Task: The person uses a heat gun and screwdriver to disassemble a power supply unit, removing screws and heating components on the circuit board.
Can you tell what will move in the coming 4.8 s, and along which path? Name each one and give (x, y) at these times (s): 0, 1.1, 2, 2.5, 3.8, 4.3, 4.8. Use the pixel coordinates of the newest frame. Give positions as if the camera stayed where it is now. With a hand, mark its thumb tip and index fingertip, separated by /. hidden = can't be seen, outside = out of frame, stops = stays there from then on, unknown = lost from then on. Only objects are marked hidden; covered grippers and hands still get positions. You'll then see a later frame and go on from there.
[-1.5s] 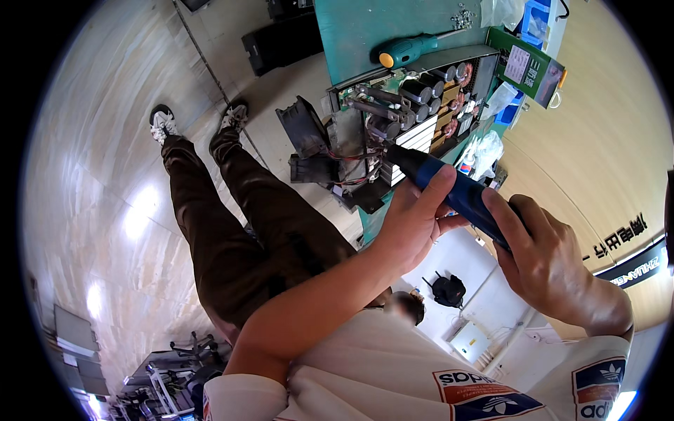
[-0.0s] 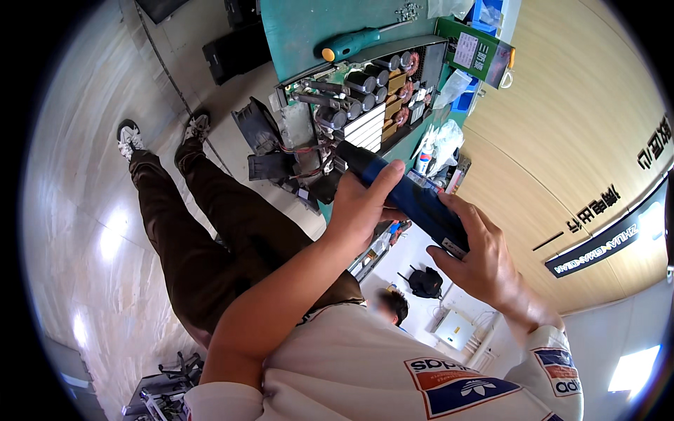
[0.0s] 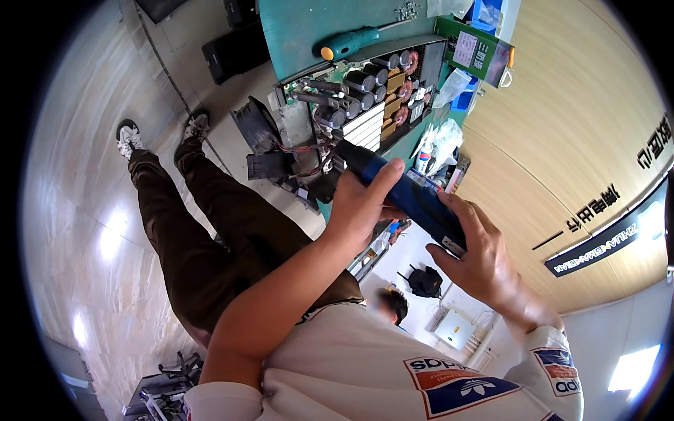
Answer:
right hand: (438, 245)/(445, 190) (452, 243)/(456, 180) (444, 234)/(440, 176) (442, 233)/(441, 176) (439, 243)/(441, 178) (451, 236)/(447, 179) (449, 243)/(451, 179)

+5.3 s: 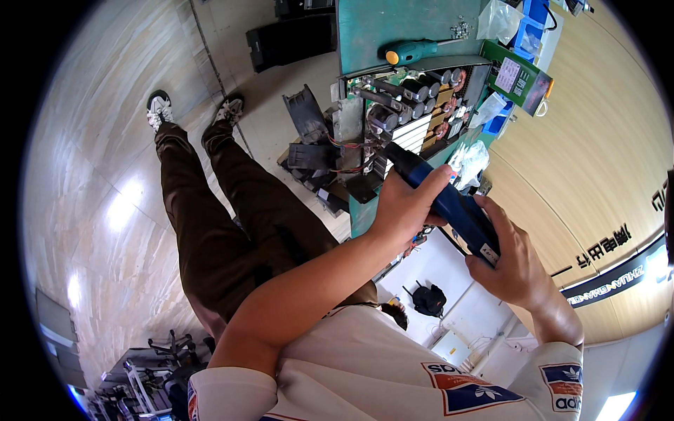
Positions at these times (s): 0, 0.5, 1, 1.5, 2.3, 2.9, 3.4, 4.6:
left hand: (446, 169)/(436, 182) (447, 167)/(438, 179) (450, 160)/(440, 171) (449, 162)/(444, 175) (446, 165)/(437, 175) (432, 178)/(435, 179) (437, 174)/(441, 181) (442, 171)/(436, 178)
right hand: (476, 255)/(482, 195) (473, 250)/(480, 190) (482, 232)/(490, 180) (485, 238)/(485, 183) (482, 248)/(485, 193) (474, 263)/(466, 212) (481, 257)/(475, 202) (475, 252)/(477, 199)

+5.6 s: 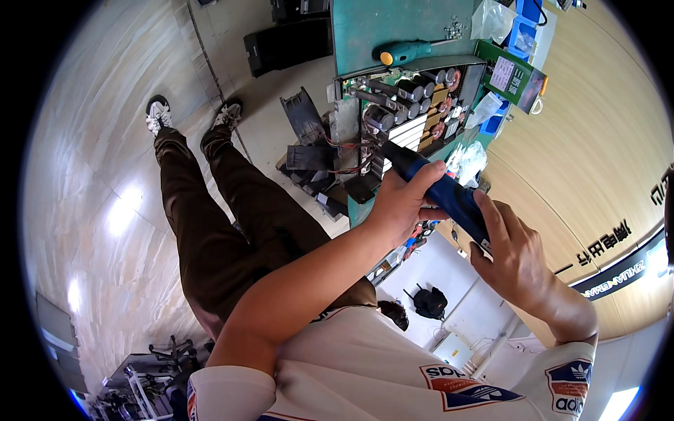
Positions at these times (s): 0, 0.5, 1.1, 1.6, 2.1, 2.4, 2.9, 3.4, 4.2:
blue electric screwdriver: (443, 192) (442, 195) (440, 190) (437, 195) (441, 196) (437, 197) (453, 222) (415, 184) (417, 191)
green screwdriver with orange end cap: (415, 49) (415, 49) (415, 49) (415, 49) (415, 49) (415, 49) (415, 49) (413, 37) (417, 233)
left hand: (439, 161)/(439, 175) (438, 167)/(436, 176) (431, 172)/(435, 165) (435, 176)/(436, 178) (441, 183)/(440, 180) (437, 179)/(436, 180) (459, 214)/(442, 219) (409, 46)/(408, 24) (442, 252)/(439, 227)
right hand: (483, 242)/(482, 191) (473, 246)/(475, 192) (481, 240)/(463, 205) (476, 247)/(471, 210) (472, 248)/(478, 208) (467, 250)/(477, 205) (462, 265)/(474, 233) (404, 199)/(400, 197) (417, 282)/(419, 248)

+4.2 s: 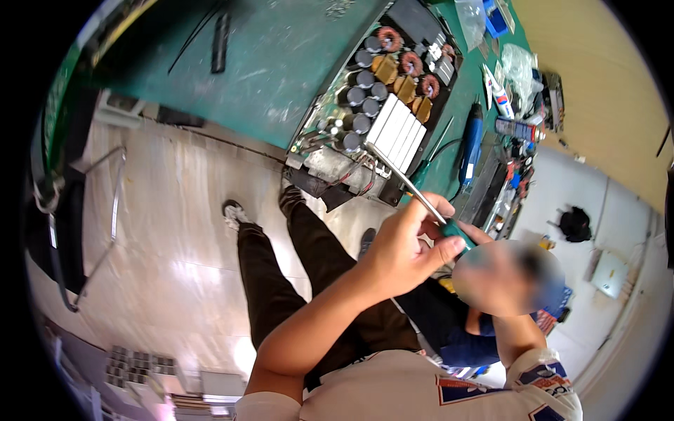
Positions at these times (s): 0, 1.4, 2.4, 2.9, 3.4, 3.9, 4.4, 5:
green screwdriver with orange end cap: (441, 221) (437, 182) (439, 167) (444, 172) (444, 164) stops
left hand: (458, 238)/(449, 211) (384, 158)/(400, 174) (406, 155)/(423, 161) (405, 157)/(419, 167) (404, 164)/(410, 149) (401, 159)/(411, 147) (401, 158)/(413, 154) (410, 160)/(418, 155)
right hand: (459, 269)/(460, 229) (463, 197)/(461, 183) (453, 187)/(464, 155) (485, 196)/(447, 187) (478, 192)/(478, 165) (478, 172)/(492, 168) (483, 188)/(504, 175) (469, 198)/(462, 156)

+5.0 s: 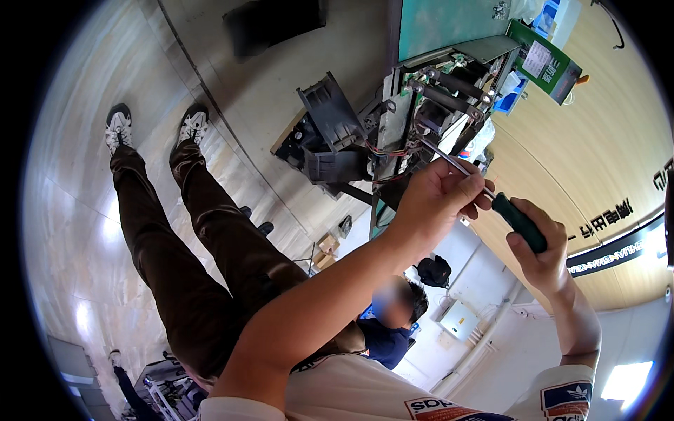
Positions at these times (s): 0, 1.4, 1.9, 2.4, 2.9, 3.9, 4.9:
left hand: (477, 178)/(479, 176) (472, 166)/(481, 179) stops
right hand: (506, 238)/(516, 201) (518, 220)/(513, 192) (513, 221)/(506, 198) (507, 226)/(508, 205) (506, 226)/(507, 202) (512, 218)/(507, 187) (507, 221)/(505, 201)

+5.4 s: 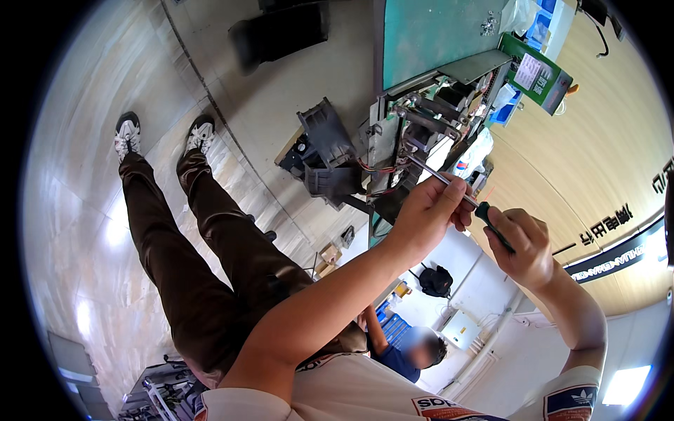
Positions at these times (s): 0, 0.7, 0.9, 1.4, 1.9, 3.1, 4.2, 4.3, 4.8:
green screwdriver with orange end cap: (479, 207) (476, 208) (478, 206) (477, 207) (475, 207) (443, 268) (419, 285) (419, 286) (451, 262)
left hand: (458, 179)/(469, 194) (454, 179)/(468, 196) (454, 176)/(468, 193) (454, 177)/(469, 196) (455, 177)/(465, 197) (441, 250)/(439, 263) (429, 275)/(417, 280) (423, 277)/(410, 282) (458, 68)/(414, 62)
right hand: (490, 227)/(491, 207) (492, 230)/(490, 210) (496, 231)/(493, 206) (488, 229)/(490, 206) (484, 232)/(490, 208) (446, 296)/(456, 268) (418, 308)/(410, 290) (421, 308)/(416, 289) (448, 289)/(444, 267)

